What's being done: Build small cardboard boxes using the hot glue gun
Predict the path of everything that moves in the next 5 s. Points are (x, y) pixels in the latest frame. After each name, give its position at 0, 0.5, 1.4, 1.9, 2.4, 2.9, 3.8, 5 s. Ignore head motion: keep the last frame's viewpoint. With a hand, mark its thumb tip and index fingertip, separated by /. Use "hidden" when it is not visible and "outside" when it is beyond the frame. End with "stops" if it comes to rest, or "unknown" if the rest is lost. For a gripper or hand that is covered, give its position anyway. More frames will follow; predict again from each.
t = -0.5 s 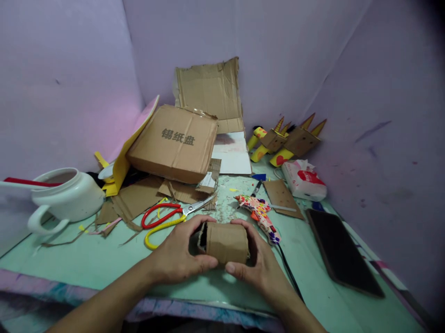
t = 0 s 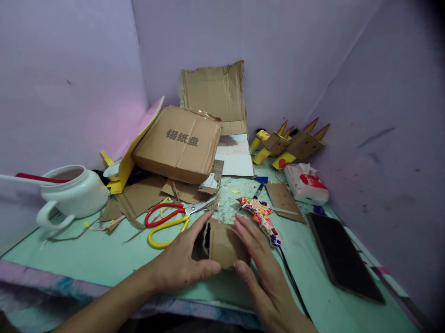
small brown cardboard box: (227, 244) (221, 247) (222, 247) (230, 249) (235, 248) (235, 247) (242, 252) (244, 251)
left hand: (222, 268)/(212, 213) (221, 268)/(210, 218) (225, 286)/(213, 218) (222, 274)/(229, 230) (221, 264)/(243, 247) (218, 262)/(246, 254) (220, 262)/(246, 236) (223, 261)/(252, 242)
right hand: (237, 265)/(236, 227) (232, 269)/(220, 235) (229, 267)/(218, 234) (228, 270)/(239, 231) (243, 272)/(254, 254) (241, 271)/(251, 258) (246, 274)/(249, 233) (246, 272)/(259, 240)

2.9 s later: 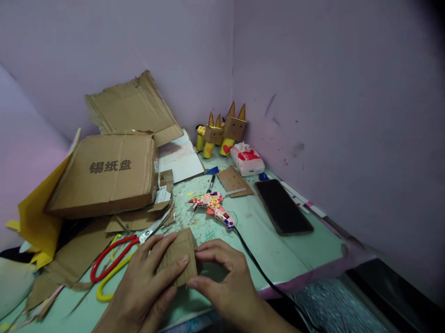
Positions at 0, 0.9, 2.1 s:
small brown cardboard box: (177, 260) (186, 260) (187, 259)
left hand: (165, 284)/(188, 260) (171, 282)/(187, 242) (171, 280)/(192, 245)
right hand: (184, 282)/(194, 261) (186, 283)/(190, 237) (191, 278)/(197, 240)

